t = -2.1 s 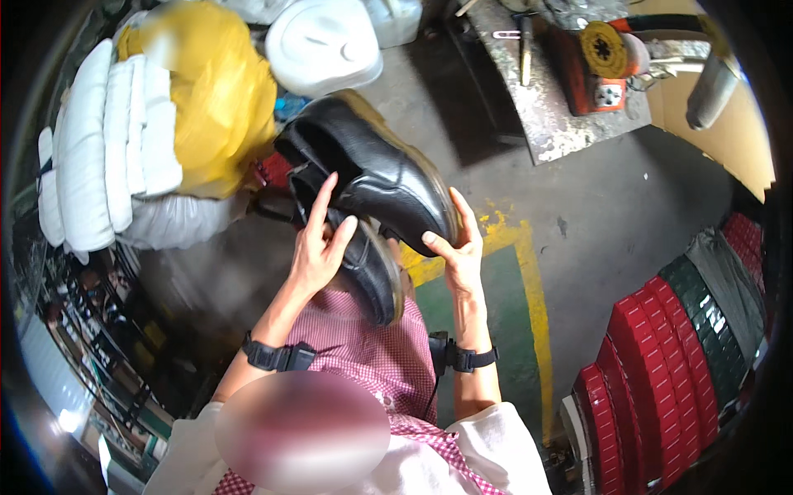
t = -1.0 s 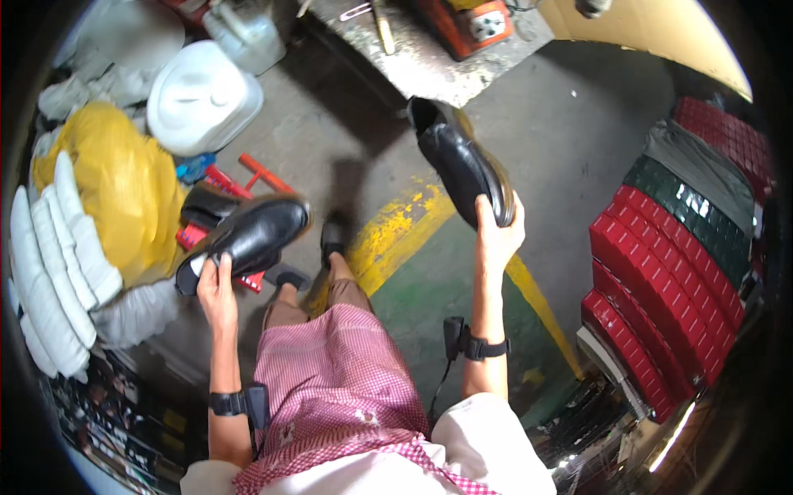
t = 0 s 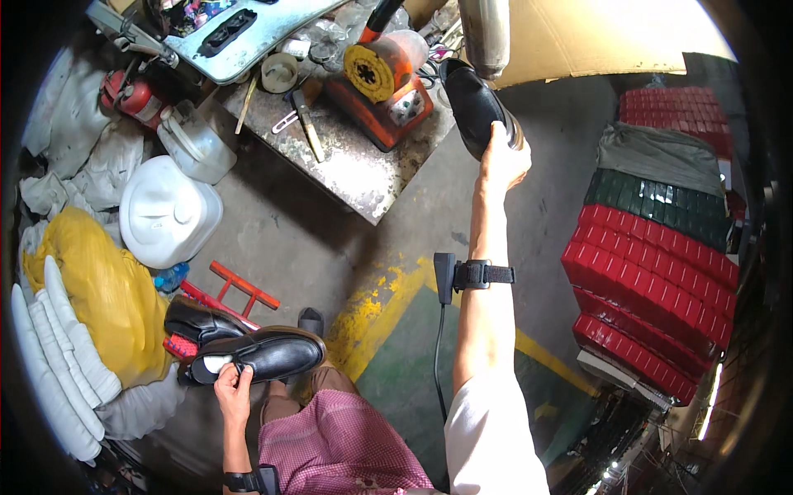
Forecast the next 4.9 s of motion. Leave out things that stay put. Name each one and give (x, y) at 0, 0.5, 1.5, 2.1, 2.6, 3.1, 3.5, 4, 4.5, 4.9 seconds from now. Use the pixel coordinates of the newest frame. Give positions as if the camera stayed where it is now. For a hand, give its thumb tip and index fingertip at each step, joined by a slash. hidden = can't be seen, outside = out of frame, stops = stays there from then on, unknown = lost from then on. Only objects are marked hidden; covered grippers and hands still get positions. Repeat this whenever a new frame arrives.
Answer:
black leather slip-on shoe: (260, 355) (262, 354) (255, 359) (204, 347) (203, 390) (209, 432) (216, 448) (244, 483) outside outside
black leather slip-on shoe: (478, 109) (496, 127) (461, 137) (313, 279) (240, 422) (239, 455) (242, 457) (268, 487) outside outside
pair of black leather slip-on shoes: (201, 325) (201, 325) (201, 325) (201, 325) (201, 325) (201, 325) (204, 351) (226, 402) (209, 474) outside
left hand: (249, 368)/(243, 383) (250, 365)/(245, 379) (243, 368)/(234, 385) (189, 374)/(188, 364) (208, 408)/(207, 403) (231, 452)/(216, 443) (243, 464)/(239, 463) (272, 484)/(266, 480) outside outside
right hand: (498, 125)/(516, 135) (511, 151)/(534, 158) (488, 181)/(475, 171) (394, 305)/(378, 278) (276, 410)/(264, 383) (249, 411)/(260, 411) (217, 347)/(208, 325) (229, 391)/(224, 373) (206, 468)/(195, 454) outside/(186, 491)

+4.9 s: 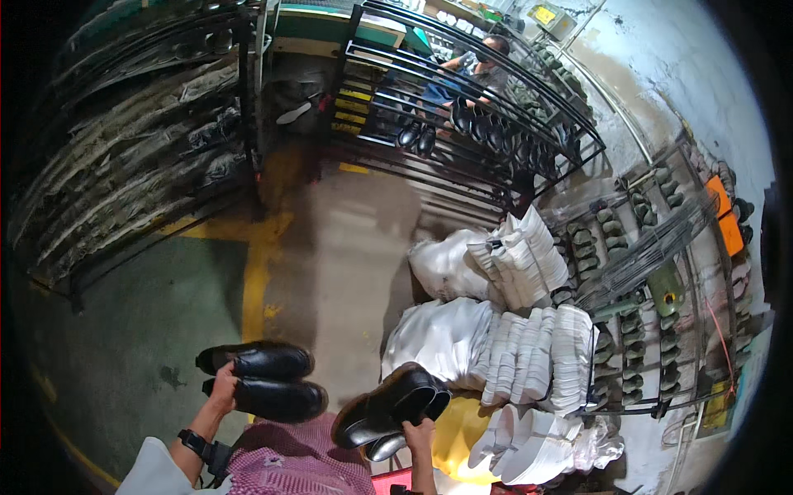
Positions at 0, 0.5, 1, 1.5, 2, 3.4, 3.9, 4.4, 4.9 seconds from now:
black leather slip-on shoe: (255, 361) (279, 263) (346, 161) (386, 117) (399, 100) (395, 93) (396, 101) stops
black leather slip-on shoe: (270, 398) (294, 298) (328, 178) (366, 111) (384, 94) (373, 85) (376, 91) stops
pair of black leather slip-on shoes: (390, 411) (447, 335) (448, 206) (439, 147) (432, 122) (432, 108) stops
left hand: (245, 381)/(252, 363) (288, 266)/(273, 264) (346, 161)/(340, 152) (386, 116)/(391, 112) (396, 97)/(400, 94) (378, 94)/(365, 82) (355, 133)/(352, 130) (304, 182)/(302, 187) (301, 186)/(299, 190)
right hand: (405, 422)/(411, 418) (462, 328)/(468, 328) (459, 201)/(464, 203) (446, 140)/(449, 143) (437, 115)/(440, 117) (394, 99)/(398, 93) (416, 121)/(415, 118) (419, 153)/(419, 158) (502, 27)/(497, 26)

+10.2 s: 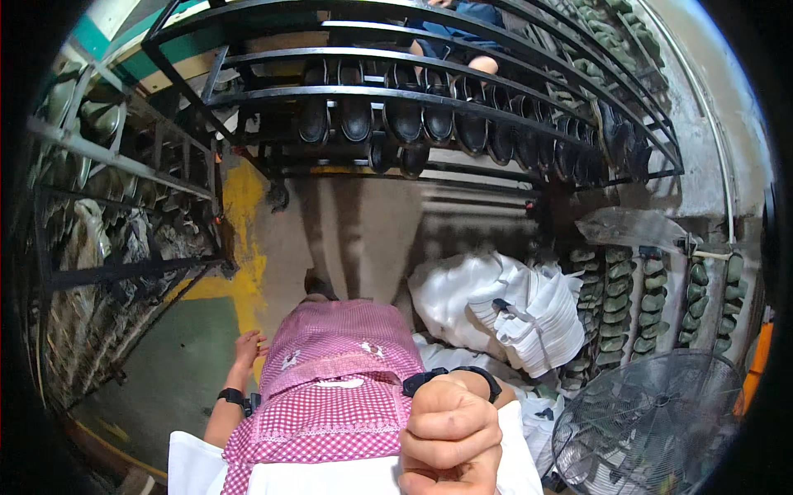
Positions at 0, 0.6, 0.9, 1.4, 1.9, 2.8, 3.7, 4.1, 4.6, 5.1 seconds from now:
pair of black leather shoes: hidden hidden hidden hidden hidden hidden hidden (542, 194) (482, 244) (469, 254)
left hand: (256, 337)/(257, 331) (284, 260)/(287, 257) (314, 267)/(316, 263) (295, 234)/(296, 236) (341, 225)/(339, 229) (360, 225)/(359, 226) (373, 199)/(367, 200) (375, 213)/(368, 216) (368, 169)/(362, 162) (403, 139)/(403, 126)
right hand: outside (414, 341)/(417, 331) (412, 344)/(409, 333) (410, 310)/(413, 300) (502, 246)/(509, 248) (556, 169)/(565, 167) (550, 166)/(555, 166) (551, 173)/(555, 173) (492, 237)/(489, 245) (473, 253)/(472, 262)

